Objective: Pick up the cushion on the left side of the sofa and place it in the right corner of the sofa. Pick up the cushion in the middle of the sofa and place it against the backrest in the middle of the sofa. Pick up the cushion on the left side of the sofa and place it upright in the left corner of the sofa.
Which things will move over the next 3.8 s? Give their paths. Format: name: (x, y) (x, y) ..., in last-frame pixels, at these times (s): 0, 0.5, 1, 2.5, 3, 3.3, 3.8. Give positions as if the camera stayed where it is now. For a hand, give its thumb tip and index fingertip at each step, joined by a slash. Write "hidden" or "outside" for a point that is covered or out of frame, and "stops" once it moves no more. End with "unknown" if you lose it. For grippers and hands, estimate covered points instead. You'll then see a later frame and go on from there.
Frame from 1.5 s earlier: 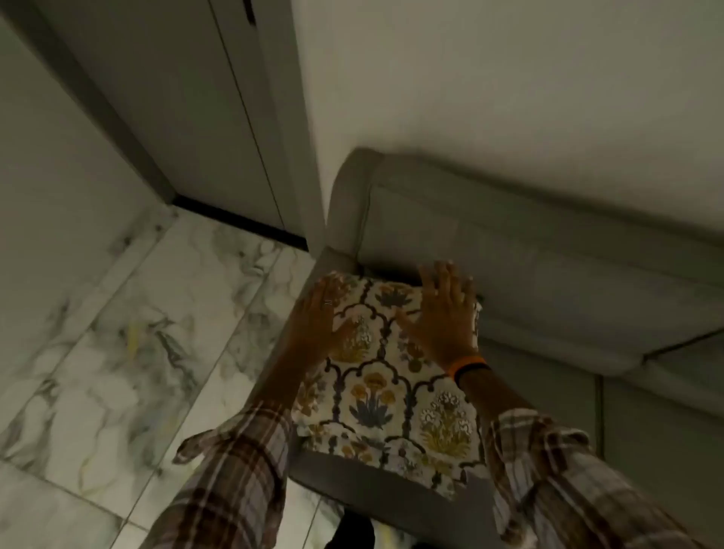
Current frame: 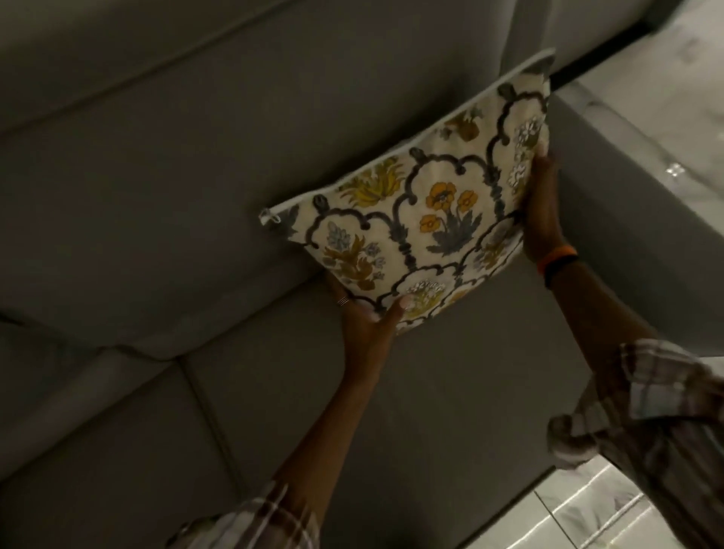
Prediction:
floral patterned cushion: (430, 209) (464, 179) (425, 241) (425, 241) (425, 241) (425, 241) hidden
floral patterned cushion: hidden hidden hidden outside (91, 407) (95, 411) outside
left hand: (406, 298)/(337, 260) (439, 256)/(382, 230) (250, 437)/(223, 388) outside (41, 484)/(19, 464) (37, 511)/outside outside
right hand: (545, 137)/(532, 134) (545, 164)/(535, 165) (280, 426)/(323, 383) (102, 489)/(120, 426) (185, 394)/(203, 342) (166, 450)/(225, 414) outside

